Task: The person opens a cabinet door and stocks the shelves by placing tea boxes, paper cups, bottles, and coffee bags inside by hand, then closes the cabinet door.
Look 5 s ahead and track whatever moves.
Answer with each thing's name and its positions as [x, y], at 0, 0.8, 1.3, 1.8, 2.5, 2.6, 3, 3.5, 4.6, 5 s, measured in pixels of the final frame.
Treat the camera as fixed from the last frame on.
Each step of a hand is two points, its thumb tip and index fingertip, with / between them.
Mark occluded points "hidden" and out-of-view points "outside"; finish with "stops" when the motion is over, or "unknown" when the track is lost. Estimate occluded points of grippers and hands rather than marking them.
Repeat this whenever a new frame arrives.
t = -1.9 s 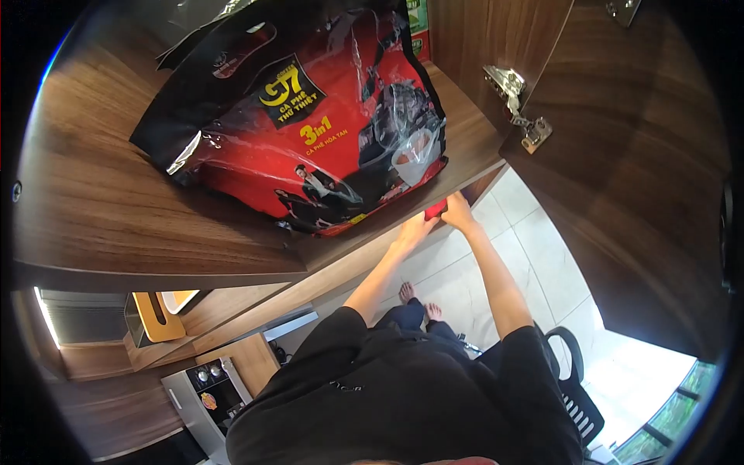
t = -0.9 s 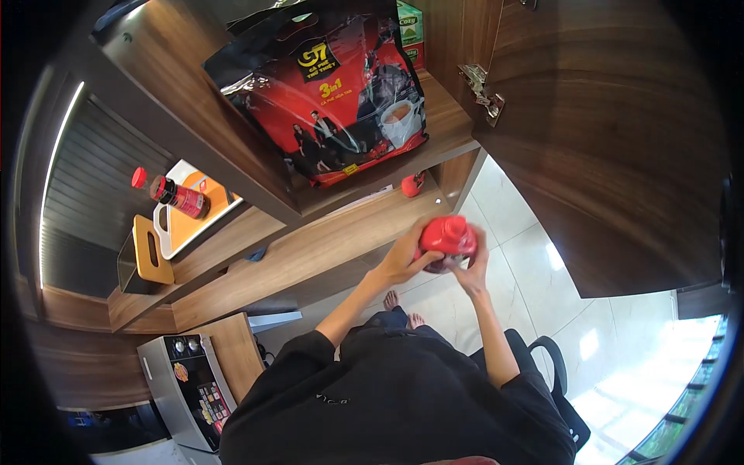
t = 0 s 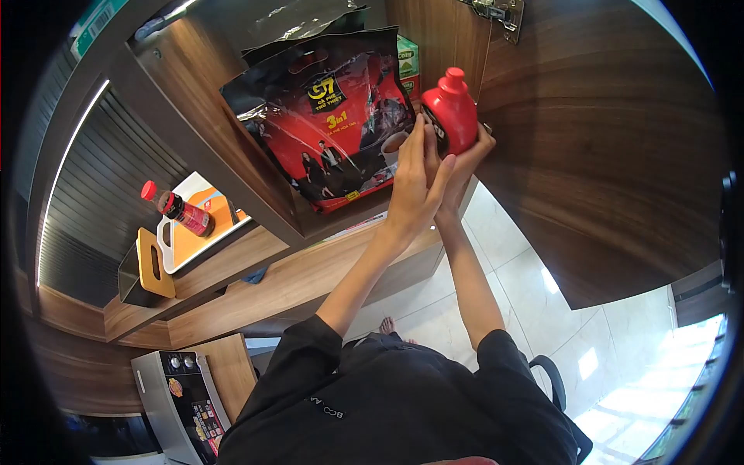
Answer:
red plastic sauce bottle: [450, 117] [426, 90] [407, 75] stops
red plastic sauce bottle: [404, 213] [404, 213] [404, 213] [404, 213] [397, 231] [387, 235] [378, 238] [406, 276] [428, 142] [431, 114]
left hand: [452, 160]/[421, 118] [428, 184]/[424, 171] [402, 217]/[399, 210] [391, 288]/[383, 279] [377, 282]/[369, 274] [377, 265]/[368, 254] [381, 252]/[374, 229] [383, 244]/[383, 237] [445, 218]/[412, 166] [433, 196]/[418, 168]
right hand: [427, 129]/[470, 120] [426, 168]/[430, 137] [425, 156]/[422, 135] [406, 218]/[423, 198] [391, 218]/[404, 202] [385, 233]/[400, 210] [385, 254]/[389, 228] [404, 288]/[419, 267] [414, 151]/[467, 138] [418, 127]/[463, 114]

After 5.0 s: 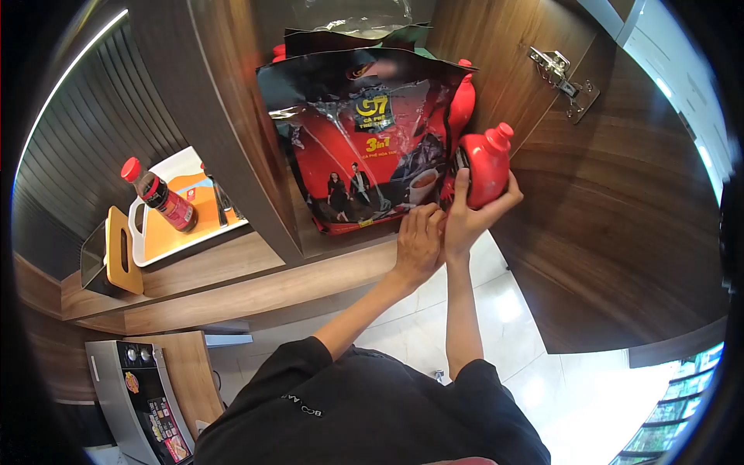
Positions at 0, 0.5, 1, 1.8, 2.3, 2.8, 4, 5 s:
red plastic sauce bottle: [481, 166] [471, 149] stops
wooden cabinet door: [616, 221] [616, 221] [616, 221] [616, 221] [616, 221] [603, 204] [619, 230] [613, 237]
left hand: [446, 236]/[441, 208] [445, 228]/[442, 202] [440, 227]/[438, 204] [401, 251]/[390, 226] [392, 254]/[384, 232] [385, 266]/[384, 241] [382, 271]/[384, 244] unknown
right hand: [460, 172]/[504, 170] [448, 191]/[478, 172] [448, 198]/[477, 178] [437, 222]/[462, 195] [452, 256]/[466, 230] [562, 350]/[564, 331] [508, 379]/[530, 364] [493, 384]/[508, 372]

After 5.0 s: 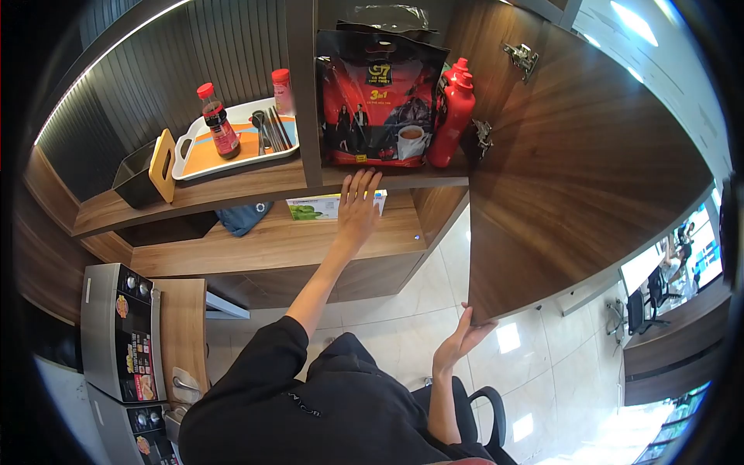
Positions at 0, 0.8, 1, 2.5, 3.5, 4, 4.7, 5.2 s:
wooden cabinet door: [575, 174] [554, 168] [536, 160] [490, 140] [375, 106] [370, 105] [391, 103] [390, 92]
right hand: [470, 311]/[486, 303] [439, 304]/[453, 301] [409, 315]/[417, 311] [415, 381]/[414, 378] [453, 234]/[456, 221] [427, 270]/[424, 249] [401, 338]/[393, 331] [390, 354]/[388, 351]

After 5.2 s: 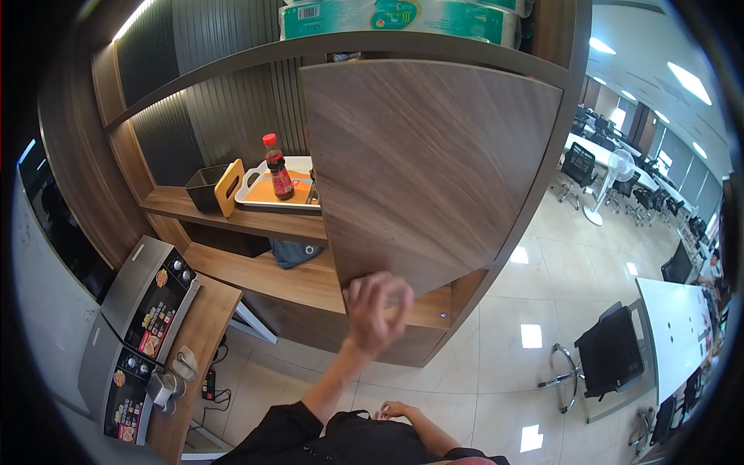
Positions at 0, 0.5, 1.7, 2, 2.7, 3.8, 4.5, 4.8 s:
wooden cabinet door: [421, 169] [419, 167] [427, 217] stops
left hand: [413, 298]/[408, 290] [399, 280]/[394, 272] [300, 462]/[290, 460] outside outside outside outside outside
right hand: [379, 415]/[380, 411] [386, 409]/[387, 404] outside outside outside outside stops

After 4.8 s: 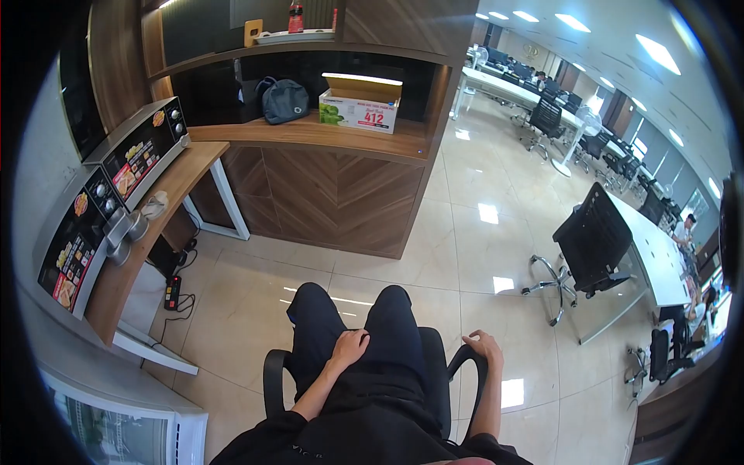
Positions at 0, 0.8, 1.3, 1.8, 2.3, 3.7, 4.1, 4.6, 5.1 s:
right hand: [464, 339]/[473, 337] [474, 343]/[473, 340] [475, 345]/[470, 340] [474, 346]/[471, 339] [474, 345]/[471, 340] [477, 345]/[471, 340] [476, 344]/[471, 340] [475, 346]/[472, 341] [485, 359]/[481, 352]

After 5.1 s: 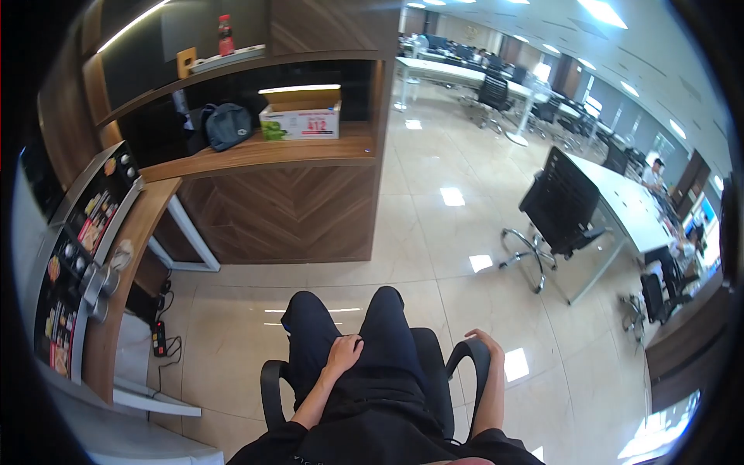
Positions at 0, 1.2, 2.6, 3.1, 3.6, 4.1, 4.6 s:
black office chair with armrests: [387, 384] [423, 391] [429, 386] stops
left hand: [362, 342]/[359, 338] [414, 341]/[413, 338] [424, 343]/[423, 341] [416, 340]/[416, 337] [412, 338]/[411, 336] [411, 338]/[410, 336] [403, 336]/[401, 334]
right hand: [471, 342]/[466, 336] [494, 399]/[495, 391] [494, 412]/[496, 405] [495, 401]/[496, 394] [492, 397]/[495, 388] [492, 395]/[495, 387] [490, 383]/[492, 374]

